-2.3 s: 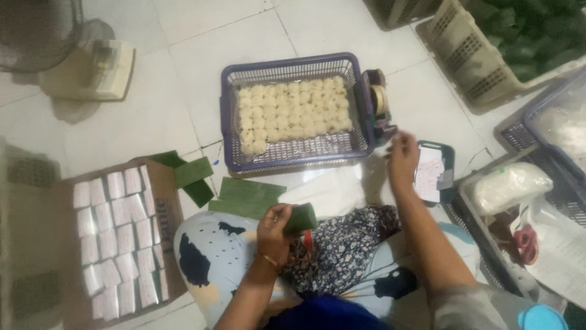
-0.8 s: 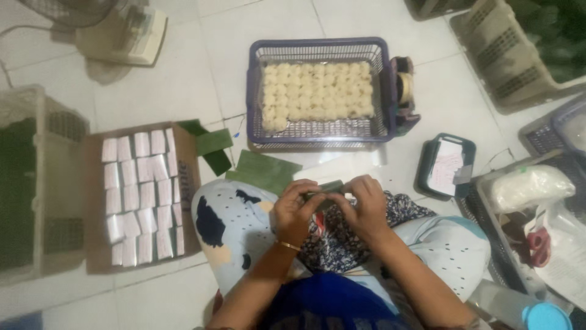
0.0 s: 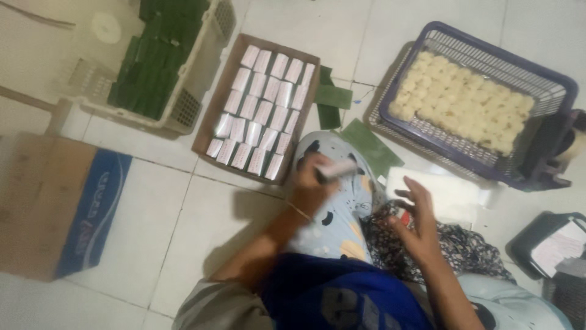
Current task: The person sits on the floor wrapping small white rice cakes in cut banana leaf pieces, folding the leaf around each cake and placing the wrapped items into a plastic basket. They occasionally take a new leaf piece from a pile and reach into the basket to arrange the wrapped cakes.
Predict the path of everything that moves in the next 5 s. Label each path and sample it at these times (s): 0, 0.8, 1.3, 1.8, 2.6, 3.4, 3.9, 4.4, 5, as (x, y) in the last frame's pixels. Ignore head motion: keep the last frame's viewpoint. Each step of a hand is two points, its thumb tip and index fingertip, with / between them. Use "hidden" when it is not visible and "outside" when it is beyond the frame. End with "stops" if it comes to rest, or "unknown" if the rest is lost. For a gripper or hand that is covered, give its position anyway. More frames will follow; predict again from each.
labelled banana leaf packet: (337, 170) (215, 140) (218, 139) hidden hidden hidden hidden hidden hidden
left hand: (337, 181)/(328, 163) (215, 149)/(211, 147) (217, 147)/(215, 144) (224, 117)/(230, 116) (263, 138)/(232, 123) (289, 118)/(265, 94) (390, 162)/(391, 149) (401, 194)/(392, 171) (412, 173)/(408, 173)
right hand: (390, 217)/(406, 181) (406, 204)/(417, 188) (402, 210)/(409, 199) (394, 213)/(400, 200) (380, 207)/(386, 195) (394, 216)/(399, 204) (461, 231)/(464, 230) (446, 228)/(448, 223) (448, 225)/(446, 221)

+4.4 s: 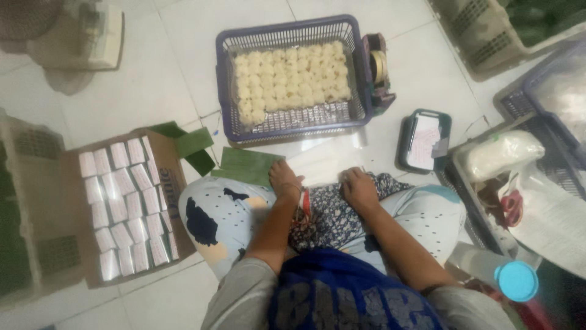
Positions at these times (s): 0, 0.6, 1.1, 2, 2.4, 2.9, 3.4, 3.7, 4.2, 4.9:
small white rice cake: (258, 116) (258, 116) (258, 116) (258, 116) (259, 117) (259, 117) (260, 117) (270, 94) (306, 158) (295, 164)
translucent white wrapping sheet: (322, 165) (322, 165) (313, 180) (279, 164) (267, 43) (256, 99) (256, 112) (273, 104) (299, 180) (307, 166)
left hand: (302, 175)/(283, 162) (292, 158)/(290, 159) (311, 176)/(303, 173) (269, 145)/(270, 141) (257, 72)/(266, 56) (259, 115)/(261, 113) (269, 117)/(262, 112) (267, 92)/(274, 85) (295, 160)/(294, 154) (275, 148)/(294, 122)
right hand: (343, 181)/(342, 176) (344, 177)/(342, 175) (322, 174)/(323, 168) (329, 181)/(324, 182) (326, 188)/(327, 185) (326, 192)/(328, 190) (327, 190)/(329, 189) (326, 188)/(328, 188) (310, 172)/(315, 148) (301, 173)/(308, 155)

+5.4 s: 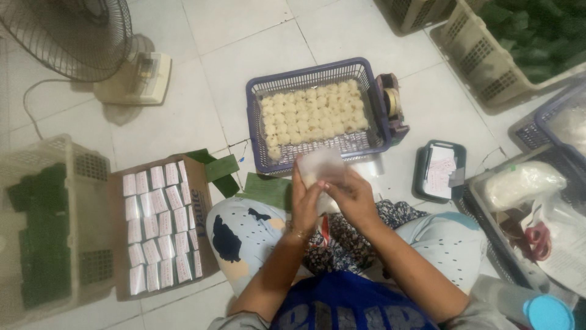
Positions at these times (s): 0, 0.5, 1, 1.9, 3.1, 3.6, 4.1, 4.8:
small white rice cake: (311, 179) (318, 182) (314, 190) (325, 212) (338, 207) (326, 194) (324, 189) hidden
translucent white wrapping sheet: (322, 174) (321, 172) (316, 186) (319, 211) (331, 205) (320, 195) (324, 192) hidden
cut banana leaf piece: (267, 189) (267, 189) (267, 189) (267, 189) (261, 192) (288, 196) (315, 207) (324, 179)
left hand: (319, 178)/(297, 152) (328, 187)/(322, 163) (327, 190)/(317, 174) (254, 180)/(258, 172) (251, 187)/(250, 182) (279, 177)/(288, 185) (292, 176)/(326, 168) (326, 186)/(318, 161)
right hand: (325, 187)/(324, 177) (321, 198)/(325, 179) (328, 203)/(329, 189) (332, 219)/(327, 204) (349, 209)/(348, 200) (335, 196)/(332, 185) (327, 192)/(327, 180) (331, 185)/(339, 164)

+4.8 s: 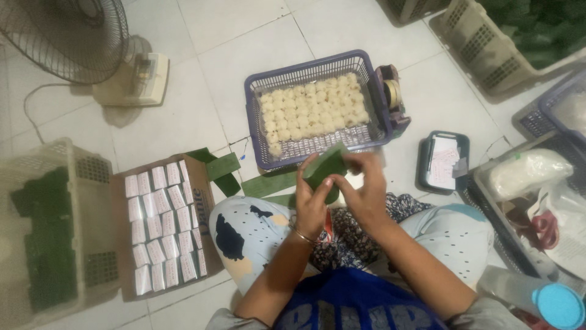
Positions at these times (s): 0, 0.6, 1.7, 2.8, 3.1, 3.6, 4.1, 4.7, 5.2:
cut banana leaf piece: (325, 171) (328, 197) (376, 181) (370, 179) (335, 179) (322, 178) (333, 191) (342, 206) (336, 211)
clear plastic film wrapper: hidden hidden (349, 173) (298, 182) (310, 187) (320, 180) (327, 197) (344, 216) (344, 215)
left hand: (328, 179)/(319, 155) (325, 196)/(314, 183) (353, 197)/(348, 181) (293, 176)/(285, 174) (307, 184)/(302, 187) (326, 177)/(319, 161) (329, 190)/(320, 180) (340, 206)/(330, 196) (338, 208)/(332, 200)
right hand: (333, 179)/(341, 157) (331, 202)/(331, 192) (373, 183)/(380, 174) (365, 176)/(371, 168) (342, 178)/(346, 174) (337, 177)/(335, 173) (339, 190)/(337, 185) (436, 165)/(442, 164) (436, 164)/(441, 164)

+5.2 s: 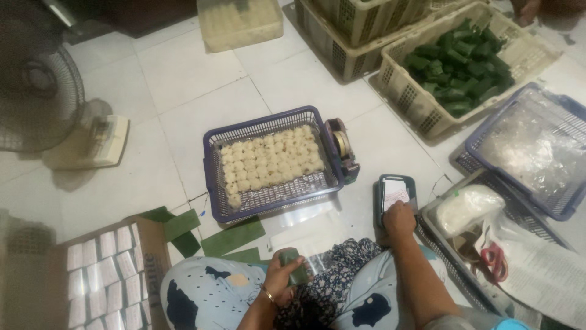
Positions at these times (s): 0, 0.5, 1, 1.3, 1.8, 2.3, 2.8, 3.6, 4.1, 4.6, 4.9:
cut banana leaf piece: (292, 265) (292, 266) (184, 207) outside (271, 263) (276, 259) (94, 180) (262, 232) (259, 231) (256, 230) (280, 236)
clear plastic film wrapper: (309, 265) (308, 265) (192, 203) outside (276, 265) (281, 263) (98, 176) (268, 230) (264, 230) (259, 229) (281, 234)
white paper label with red print: (396, 196) (396, 196) (396, 196) (396, 196) (396, 196) (398, 200) (335, 207) (287, 210) (271, 221) (261, 219) hidden
left hand: (300, 259)/(295, 251) (299, 257)/(293, 250) (196, 199)/(163, 193) (4, 145)/outside (275, 253)/(273, 244) (281, 253)/(271, 235) (81, 170)/(57, 167) (271, 224)/(252, 193) (269, 223)/(248, 195) (262, 225)/(250, 202) (278, 232)/(279, 225)
right hand: (390, 205)/(395, 205) (383, 214)/(390, 217) (384, 214)/(386, 213) (383, 219)/(383, 215) (388, 210)/(391, 209) (396, 206)/(404, 207) (342, 209)/(344, 198) (291, 210)/(290, 197) (279, 216)/(279, 205) (265, 249)/(262, 212) (293, 235)/(288, 213)

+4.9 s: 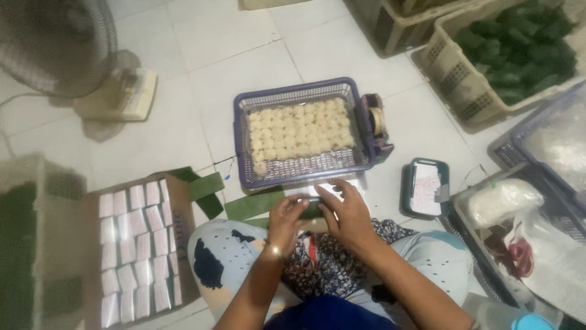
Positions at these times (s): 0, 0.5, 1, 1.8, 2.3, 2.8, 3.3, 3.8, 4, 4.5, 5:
cut banana leaf piece: (309, 207) (325, 207) (328, 194) (313, 207) (295, 225) (131, 229) (162, 192) stops
clear plastic film wrapper: (309, 205) (327, 206) (331, 191) (314, 205) (295, 225) (131, 229) (162, 192) stops
white paper label with red print: hidden hidden hidden hidden (296, 223) (131, 226) (163, 190) stops
left hand: (305, 203)/(306, 196) (310, 202)/(312, 199) (316, 195)/(314, 189) (309, 214)/(310, 208) (295, 238)/(289, 221) (152, 224)/(139, 229) (172, 188)/(165, 190) (247, 184)/(244, 182) (307, 213)/(294, 211) stops
right hand: (323, 208)/(320, 185) (383, 142)/(381, 144) (388, 155)/(390, 155) (327, 215)/(337, 195) (307, 232)/(301, 205) (293, 223)/(295, 197) (307, 229)/(308, 209) (371, 197)/(372, 192) (374, 207)/(376, 206) (350, 214)/(352, 214) (344, 218)/(344, 217)

